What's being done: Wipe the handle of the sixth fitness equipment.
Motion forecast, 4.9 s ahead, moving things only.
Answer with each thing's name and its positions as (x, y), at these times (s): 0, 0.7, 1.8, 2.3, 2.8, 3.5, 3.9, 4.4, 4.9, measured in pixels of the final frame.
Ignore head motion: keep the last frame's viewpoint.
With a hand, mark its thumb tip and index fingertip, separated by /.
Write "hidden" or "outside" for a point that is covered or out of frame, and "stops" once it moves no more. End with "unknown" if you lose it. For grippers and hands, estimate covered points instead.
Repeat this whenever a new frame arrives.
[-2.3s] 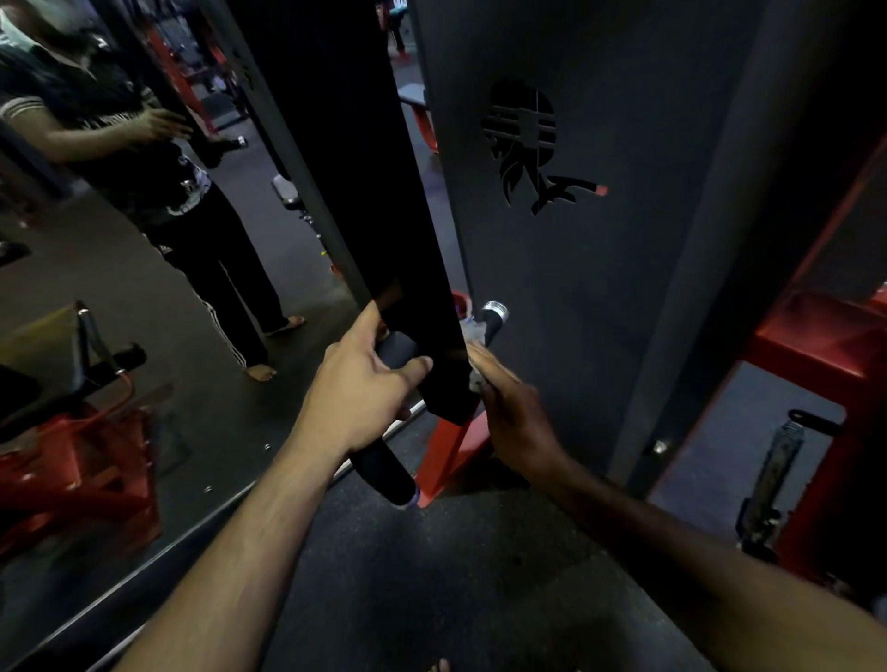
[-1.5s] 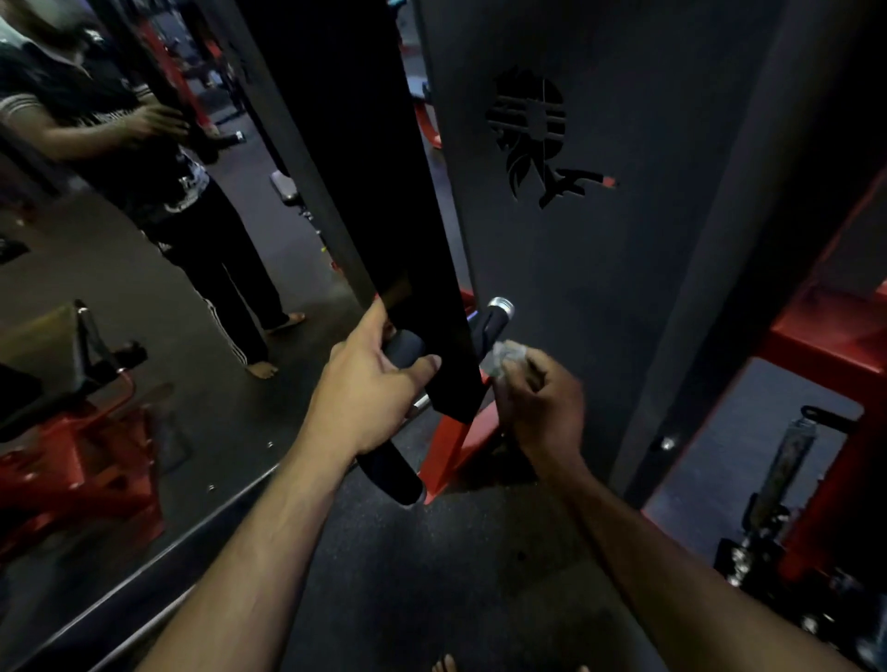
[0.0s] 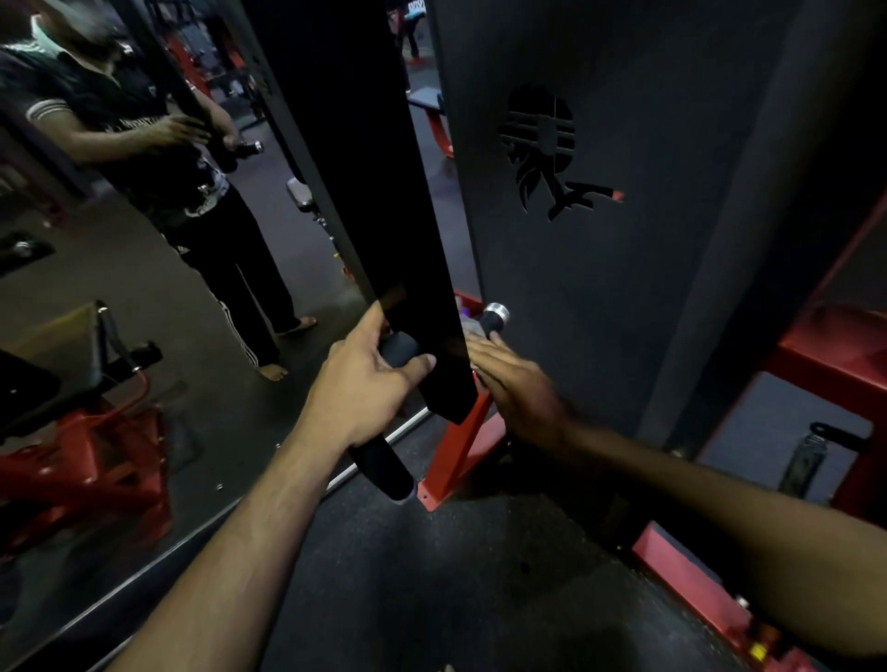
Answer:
small gray cleaning cloth: (473, 330) hidden (436, 428) (444, 471) (446, 498) (439, 428) (430, 488) (410, 380) (361, 442)
left hand: (432, 355)/(423, 283) (432, 358)/(418, 288) (449, 340)/(456, 303) (448, 337)/(456, 302) (448, 338)/(456, 301) (444, 334)/(449, 294) (437, 329)/(447, 289) (387, 468)/(432, 441) (415, 462)/(451, 457)
right hand: (485, 370)/(463, 346) (483, 360)/(457, 344) (419, 448)/(435, 398) (440, 477)/(417, 482) (449, 500)/(426, 477) (432, 425)/(420, 393) (434, 509)/(443, 450) (430, 395)/(411, 374) (376, 469)/(369, 416)

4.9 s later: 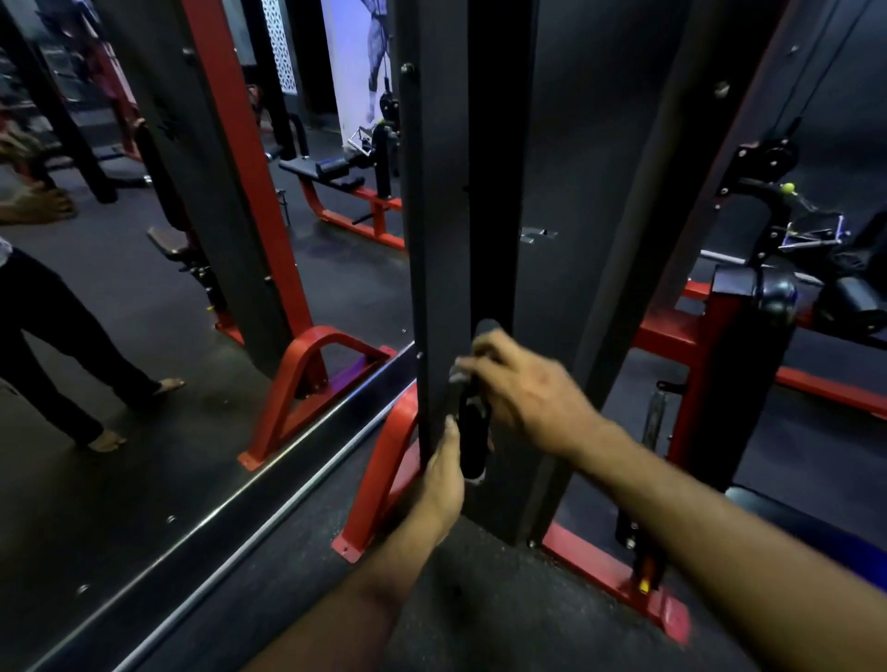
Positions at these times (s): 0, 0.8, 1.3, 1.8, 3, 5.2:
small gray cleaning cloth: (460, 373) (464, 341) (449, 394) (463, 319) (462, 366) (471, 347)
left hand: (459, 413)/(472, 415) (447, 407)/(487, 430) (441, 423)/(455, 417) (448, 418)/(467, 405) (498, 217)/(462, 202) unknown
right hand: (479, 386)/(462, 356) (487, 362)/(463, 343) (463, 435)/(443, 409) (483, 339)/(464, 319) (490, 384)/(464, 358) (453, 351)/(451, 338)

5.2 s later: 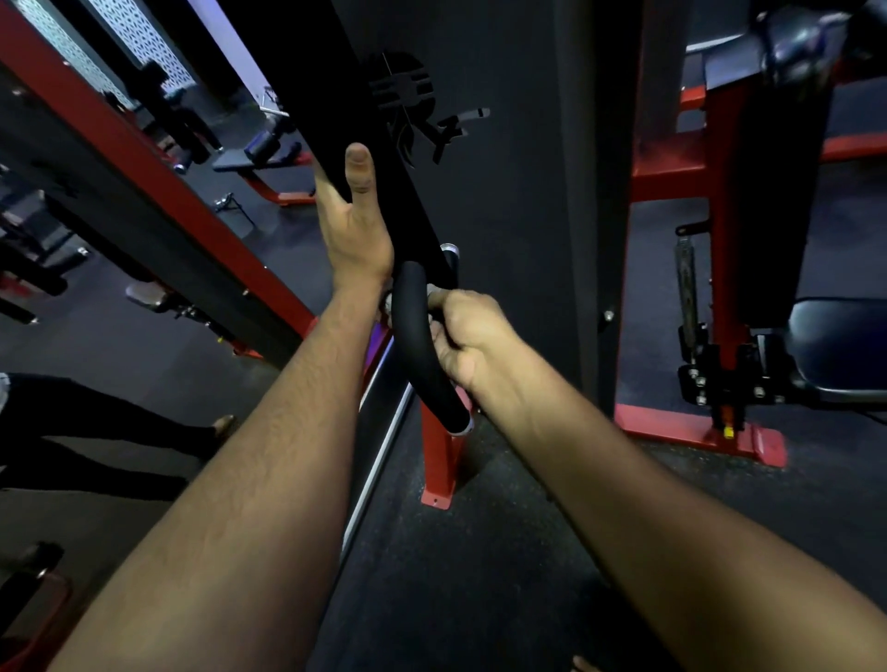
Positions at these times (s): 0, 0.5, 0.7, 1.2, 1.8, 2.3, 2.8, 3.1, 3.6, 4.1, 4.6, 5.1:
small gray cleaning cloth: (434, 295) (450, 366) (456, 420) (415, 299) (425, 350) (452, 380) (499, 384) hidden hidden hidden (463, 361) (403, 471)
right hand: (415, 308)/(408, 295) (468, 379)/(448, 347) (461, 426)/(448, 403) (417, 308)/(405, 295) (429, 361)/(427, 374) (448, 387)/(441, 400) (502, 376)/(479, 392) (381, 287)/(381, 290) (401, 341)/(387, 335) (378, 395)/(390, 391) (399, 420)/(408, 407) (411, 468)/(404, 469)

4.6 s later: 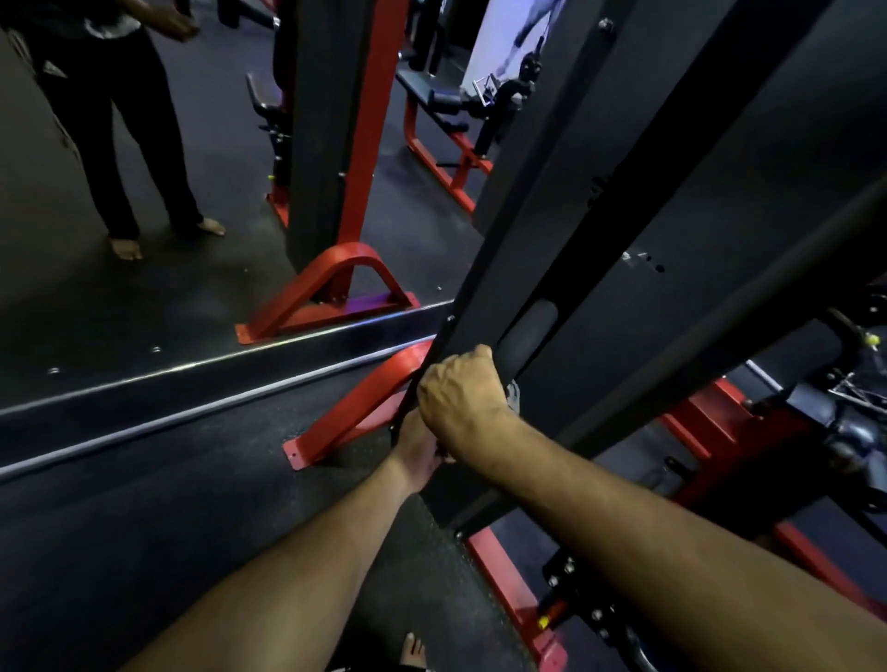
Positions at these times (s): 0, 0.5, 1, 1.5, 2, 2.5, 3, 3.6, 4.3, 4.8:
small gray cleaning cloth: (511, 396) (399, 420) (458, 454) (542, 365) (493, 410) (453, 448) (515, 413) (523, 402) (570, 423) (852, 578)
left hand: (447, 393)/(469, 391) (400, 397)/(428, 410) (457, 462)/(454, 435) (508, 363)/(520, 334) (505, 366)/(518, 339) (509, 372)/(522, 342) (514, 373)/(525, 343) (521, 374)/(527, 346) (550, 392)/(567, 368) (870, 613)/outside
right hand: (431, 386)/(439, 383) (409, 424)/(399, 419) (454, 464)/(452, 448) (530, 368)/(515, 346) (474, 411)/(455, 407) (462, 427)/(449, 443) (528, 405)/(510, 418) (531, 398)/(515, 390) (580, 421)/(573, 415) (853, 582)/(839, 561)

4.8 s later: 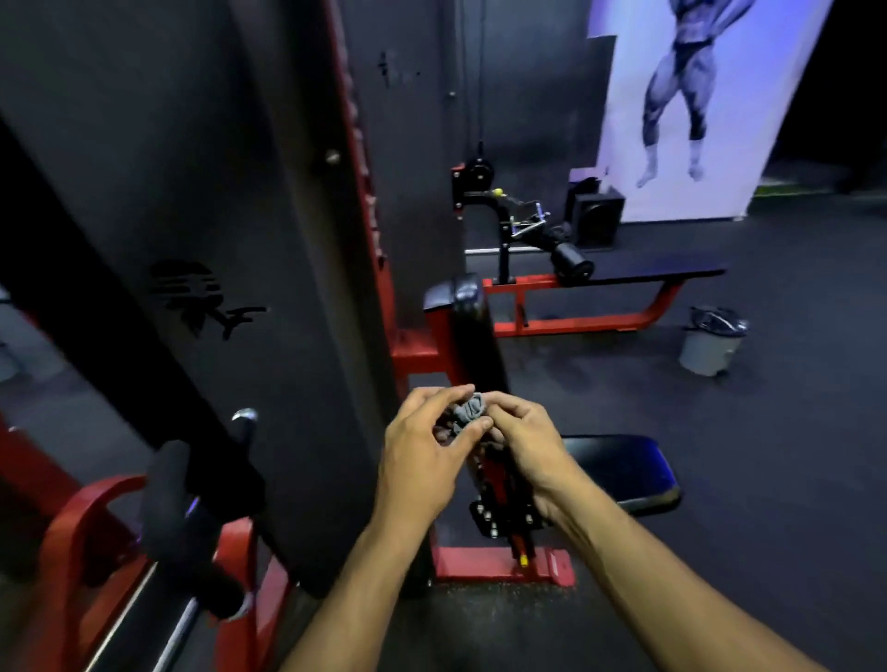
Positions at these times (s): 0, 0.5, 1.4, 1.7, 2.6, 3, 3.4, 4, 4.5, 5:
small gray cleaning cloth: (467, 412) (751, 375) (803, 270) (758, 258) (674, 221) (619, 214) (562, 224) (463, 222) (399, 218) (378, 235)
left hand: (484, 423)/(475, 389) (739, 383)/(757, 369) (784, 277)/(803, 259) (745, 259)/(766, 244) (676, 224)/(666, 212) (619, 212)/(615, 210) (562, 225)/(559, 219) (465, 231)/(462, 227) (349, 277)/(314, 259) (346, 296)/(338, 295)
right hand: (474, 410)/(457, 408) (764, 367)/(743, 363) (807, 274)/(808, 258) (761, 261)/(759, 250) (675, 225)/(671, 221) (619, 218)/(612, 212) (560, 227)/(557, 220) (462, 225)/(458, 216) (398, 221)/(394, 215) (380, 240)/(376, 231)

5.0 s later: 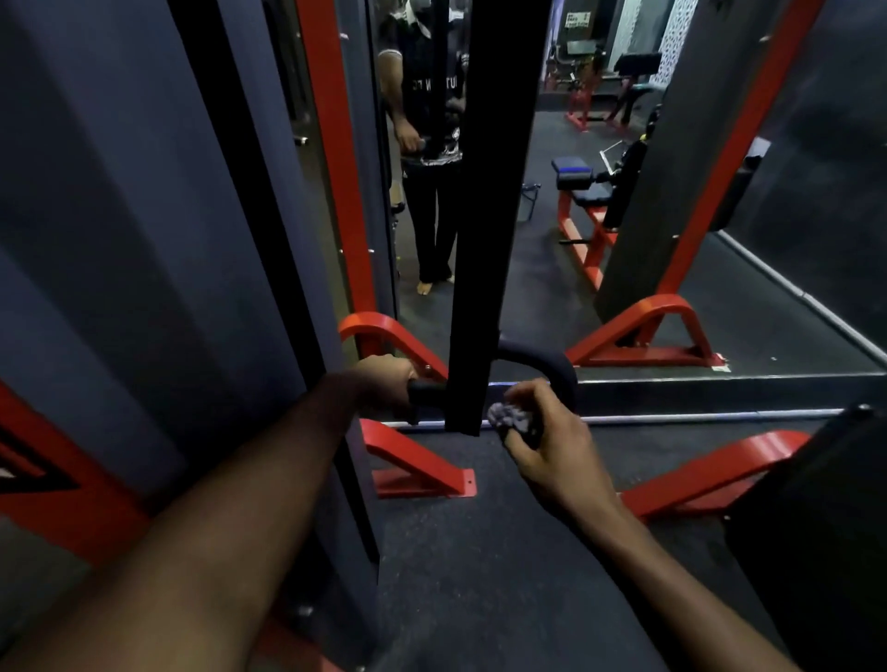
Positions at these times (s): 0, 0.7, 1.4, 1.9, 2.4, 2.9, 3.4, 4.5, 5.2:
small gray cleaning cloth: (509, 417) (504, 334) hidden hidden hidden (517, 308) (530, 320) (570, 352) (570, 357)
left hand: (412, 421)/(399, 407) (485, 419)/(480, 369) unknown
right hand: (506, 427)/(504, 408) (510, 361)/(512, 326) (512, 294)/(512, 315) (520, 254)/(519, 265) (523, 289)/(521, 268) (530, 321)/(520, 306) (540, 322)/(527, 316) (579, 358)/(567, 341) (580, 371)/(573, 352)

